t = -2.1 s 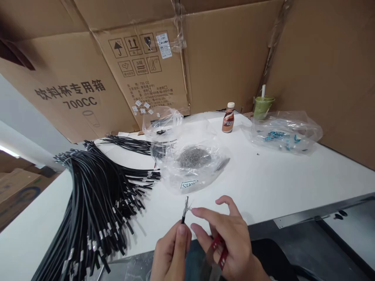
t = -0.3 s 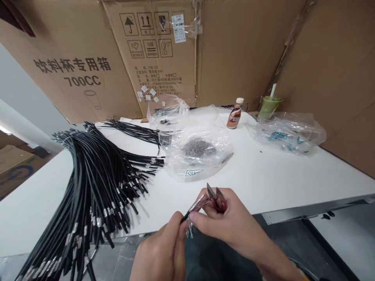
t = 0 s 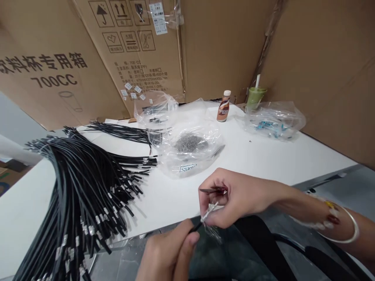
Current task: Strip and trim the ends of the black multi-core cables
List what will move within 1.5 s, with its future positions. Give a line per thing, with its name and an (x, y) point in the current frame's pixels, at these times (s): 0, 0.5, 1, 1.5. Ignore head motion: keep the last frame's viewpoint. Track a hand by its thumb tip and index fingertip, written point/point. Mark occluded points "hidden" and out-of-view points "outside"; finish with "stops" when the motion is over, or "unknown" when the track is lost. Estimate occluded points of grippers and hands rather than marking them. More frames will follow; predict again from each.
black multi-core cable: (198, 226) (170, 218) (165, 210) (160, 216)
red-handled thread snips: (214, 190) (193, 175) (196, 175) (184, 173)
left hand: (195, 234)/(193, 256) (173, 217)/(173, 257) (162, 212)/(171, 214) (156, 213)/(170, 222)
right hand: (208, 224)/(210, 222) (171, 222)/(173, 207) (168, 229)/(180, 202) (151, 211)/(153, 208)

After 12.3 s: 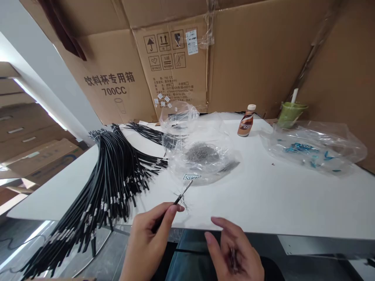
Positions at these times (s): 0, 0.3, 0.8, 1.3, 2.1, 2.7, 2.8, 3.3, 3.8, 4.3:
black multi-core cable: (167, 214) (166, 217) (166, 214) (161, 219) (166, 221) (170, 221) (170, 224) (173, 227) (189, 225) (186, 216)
red-handled thread snips: (234, 259) (198, 235) (197, 222) (188, 248) (206, 232) (207, 243) (207, 244) (228, 190) (227, 162) (217, 147)
left hand: (177, 208)/(182, 212) (177, 215)/(178, 228) (175, 215)/(176, 229) (172, 216)/(174, 232) (175, 218)/(178, 233) (179, 220)/(179, 239) (180, 222)/(183, 239) (179, 179)/(180, 194) (192, 160)/(191, 165) (197, 145)/(197, 154)
right hand: (201, 230)/(209, 216) (182, 210)/(185, 198) (183, 200)/(180, 200) (181, 212)/(178, 210) (184, 213)/(176, 212) (189, 212)/(187, 203) (190, 213)/(186, 206) (211, 190)/(225, 204) (222, 164)/(227, 174) (215, 152)/(223, 156)

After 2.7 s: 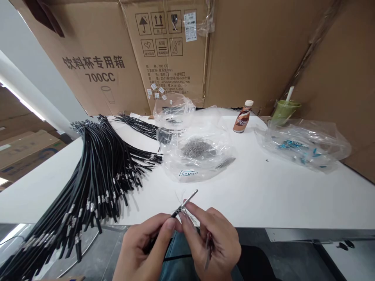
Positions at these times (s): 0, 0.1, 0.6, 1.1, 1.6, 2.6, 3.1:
black multi-core cable: (167, 223) (167, 227) (170, 230) (186, 225) (183, 216) (182, 219) (179, 219)
red-handled thread snips: (209, 247) (210, 248) (228, 187) (227, 158) (216, 142) (206, 133) (201, 138)
left hand: (176, 221)/(176, 242) (178, 224)/(181, 242) (176, 177)/(177, 193) (189, 156)/(189, 162) (195, 141)/(195, 150) (201, 139)/(196, 142) (195, 147)/(188, 146)
right hand: (188, 213)/(186, 204) (190, 215)/(185, 208) (210, 188)/(224, 202) (222, 161)/(226, 171) (214, 148)/(221, 152) (203, 136)/(213, 142) (197, 140)/(207, 144)

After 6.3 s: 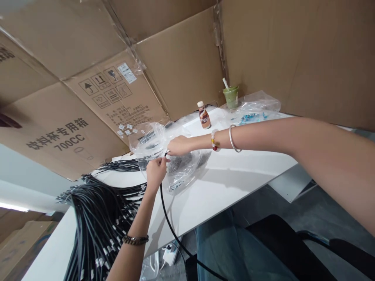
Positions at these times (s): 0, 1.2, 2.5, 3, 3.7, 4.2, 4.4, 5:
black multi-core cable: (166, 218) (158, 193) (168, 213) (169, 216) (170, 215) (170, 217) (169, 219) (175, 219)
red-handled thread snips: (171, 152) (176, 148) (175, 153) (176, 154) (178, 154) (177, 157) stops
left hand: (170, 160)/(167, 162) (160, 160)/(165, 167) (165, 162)/(169, 164) (167, 163)/(168, 167) (165, 164)/(168, 166) (168, 164)/(170, 169) (169, 165)/(170, 169) (169, 161)/(171, 167)
right hand: (166, 145)/(169, 142) (174, 151)/(181, 150) (172, 155)/(179, 158) (172, 155)/(180, 160) (175, 155)/(182, 159) (174, 159)/(182, 160) stops

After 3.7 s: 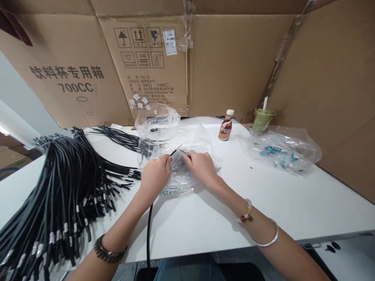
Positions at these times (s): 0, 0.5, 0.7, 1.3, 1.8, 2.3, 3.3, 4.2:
black multi-core cable: (149, 222) (148, 226) (146, 228) (153, 231) (152, 235) (157, 229) (156, 224) (151, 229)

